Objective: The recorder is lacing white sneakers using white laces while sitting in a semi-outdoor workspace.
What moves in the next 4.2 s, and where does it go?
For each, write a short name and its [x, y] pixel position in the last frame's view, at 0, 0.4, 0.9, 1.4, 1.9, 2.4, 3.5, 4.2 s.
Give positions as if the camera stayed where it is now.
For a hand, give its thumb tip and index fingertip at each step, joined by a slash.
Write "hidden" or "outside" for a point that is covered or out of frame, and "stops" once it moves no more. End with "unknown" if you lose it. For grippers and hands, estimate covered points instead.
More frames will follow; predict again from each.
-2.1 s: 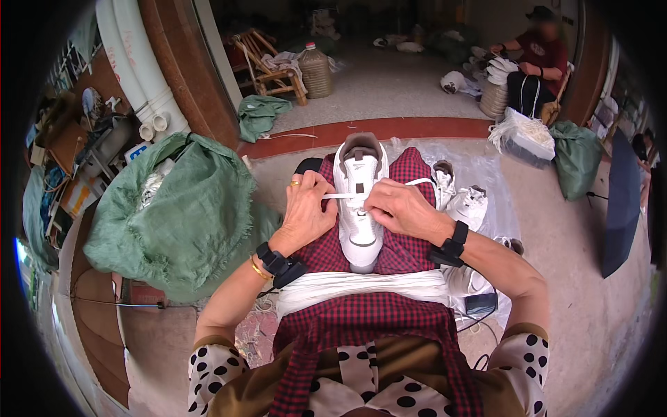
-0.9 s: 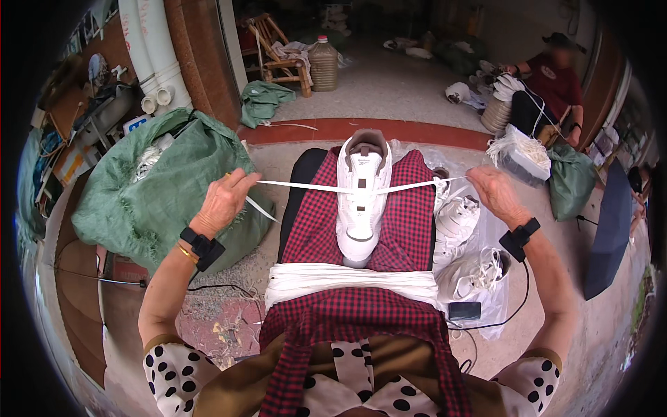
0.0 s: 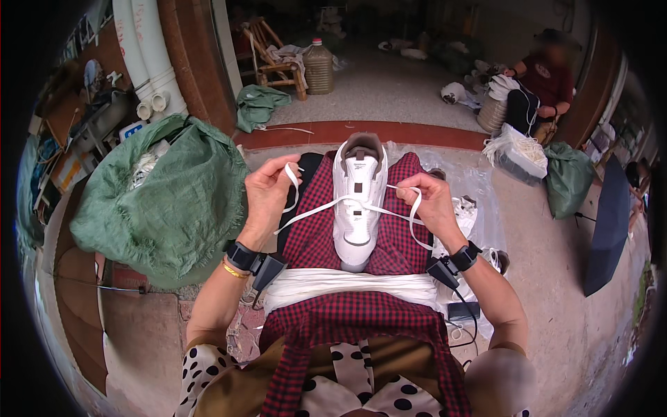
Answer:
left hand: [290, 167]/[294, 158] [334, 193]/[336, 189] [341, 196]/[347, 186] [333, 195]/[339, 189] [357, 175]/[357, 176] [327, 162]/[336, 159] [324, 192]/[329, 196] [324, 195]/[325, 196]
right hand: [403, 191]/[403, 189] [386, 194]/[388, 192] [379, 195]/[376, 180] [389, 189]/[380, 186] [366, 169]/[377, 178] [372, 168]/[366, 169] [378, 182]/[377, 179] [370, 182]/[370, 176]

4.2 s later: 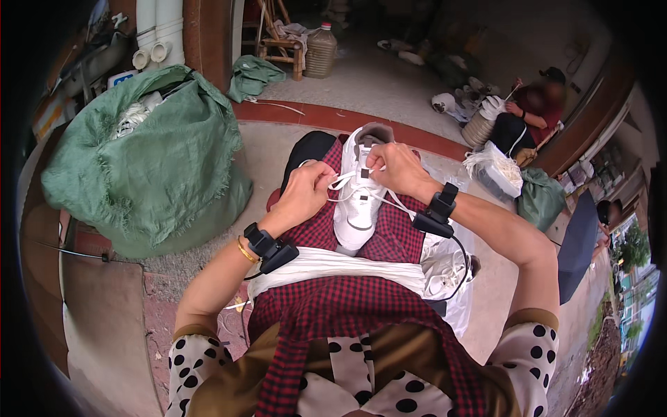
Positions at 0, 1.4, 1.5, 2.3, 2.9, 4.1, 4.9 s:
left hand: [330, 175]/[329, 177] [335, 179]/[338, 179] [338, 179]/[340, 178] [349, 173]/[351, 169] [349, 174]/[351, 169] [364, 177]/[366, 164] [362, 173]/[382, 147]
right hand: [375, 171]/[375, 165] [281, 93]/[285, 108] [286, 93]/[289, 108] [371, 171]/[371, 143] [377, 182]/[370, 156] [380, 179]/[368, 154] [381, 186]/[385, 172]

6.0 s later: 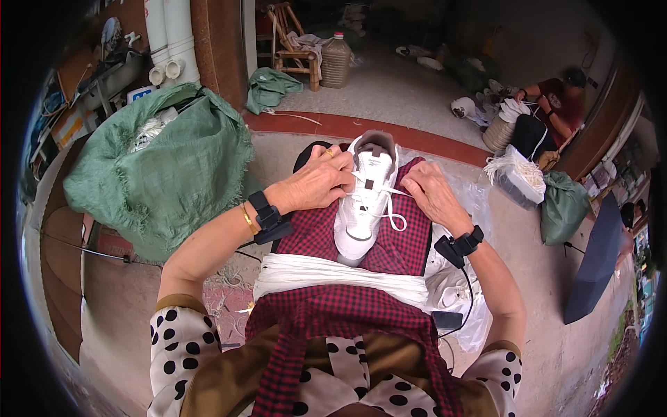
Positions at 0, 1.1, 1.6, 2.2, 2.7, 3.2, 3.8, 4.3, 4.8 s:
left hand: [343, 195]/[346, 189] [252, 142]/[250, 143] [309, 174]/[321, 158] [333, 169]/[325, 179] [343, 188]/[352, 173] [346, 174]/[342, 179] [347, 171]/[349, 157] [359, 167]/[358, 147] [300, 172]/[306, 165]
right hand: [410, 181]/[410, 181] [413, 196]/[408, 183] [388, 197]/[387, 190] [391, 197]/[384, 179] [397, 193]/[387, 182] [381, 189]/[382, 190] [380, 175]/[384, 167] [386, 155]/[388, 160] [421, 190]/[423, 187]

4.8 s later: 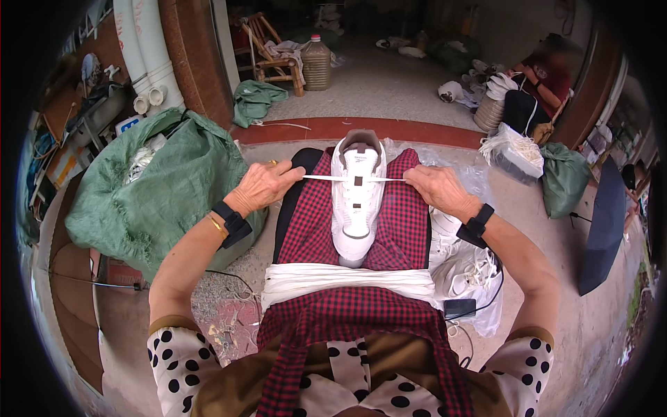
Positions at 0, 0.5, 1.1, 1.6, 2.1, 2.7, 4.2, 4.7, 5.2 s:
left hand: [291, 181]/[296, 172] [143, 172]/[144, 162] [321, 158]/[324, 154] [333, 175]/[335, 173] [336, 174]/[335, 171] [340, 176]/[342, 164] [368, 120]/[372, 136] [255, 128]/[265, 125] [313, 176]/[320, 149]
right hand: [414, 182]/[415, 178] [531, 188]/[531, 186] [391, 171]/[390, 168] [384, 178]/[389, 177] [382, 179]/[382, 166] [382, 180]/[377, 163] [378, 128]/[374, 133] [451, 132]/[439, 136] [401, 177]/[398, 160]

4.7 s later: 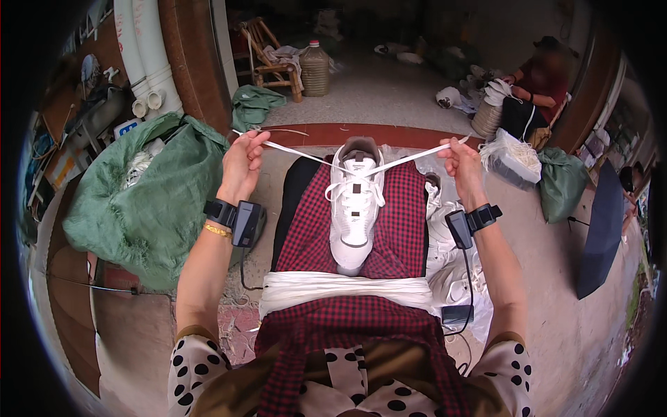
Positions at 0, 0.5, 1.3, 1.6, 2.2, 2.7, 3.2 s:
left hand: [253, 135]/[263, 132] [311, 183]/[318, 156] [248, 175]/[250, 169] [265, 159]/[266, 153] [323, 172]/[326, 166] [331, 172]/[332, 168] [338, 173]/[339, 169]
right hand: [449, 139]/[437, 144] [399, 185]/[396, 167] [462, 175]/[461, 173] [442, 157]/[442, 151] [382, 182]/[384, 180] [380, 184]/[378, 169] [373, 156]/[364, 156]

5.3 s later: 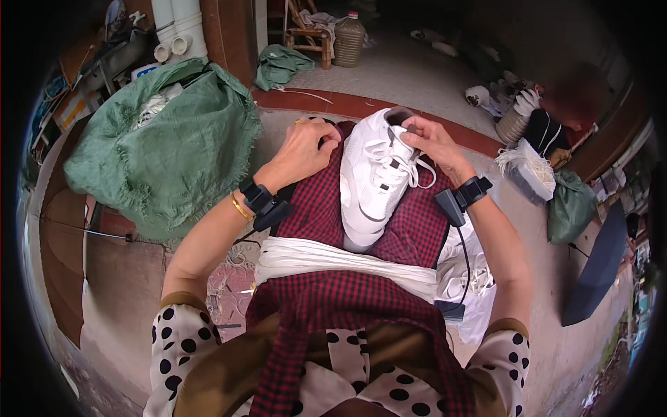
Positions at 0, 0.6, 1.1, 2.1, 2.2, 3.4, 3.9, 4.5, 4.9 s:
white sneaker with brown lining: [375, 177] [450, 155] [463, 164] hidden hidden hidden hidden hidden hidden
white flat shoelace: [396, 167] [475, 125] [492, 139] hidden hidden hidden hidden hidden hidden
white sneaker with brown lining: hidden [373, 190] [308, 70] [375, 183] stops
white flat shoelace: hidden hidden hidden hidden hidden [374, 239] [413, 157] [423, 231] [378, 195]
left hand: [331, 144]/[333, 140] [383, 136]/[367, 143] [253, 74]/[270, 70] [361, 137]/[363, 123] [360, 137]/[362, 122] [360, 231]/[360, 235] [287, 131]/[286, 158] [403, 214]/[393, 215] [374, 198]/[365, 204]
right hand: [399, 138]/[398, 132] [471, 123]/[459, 114] [486, 134]/[475, 125] [389, 183]/[396, 142] [386, 183]/[395, 142] [391, 246]/[384, 240] [546, 203]/[538, 213] [486, 185]/[481, 166] [385, 200]/[379, 200]

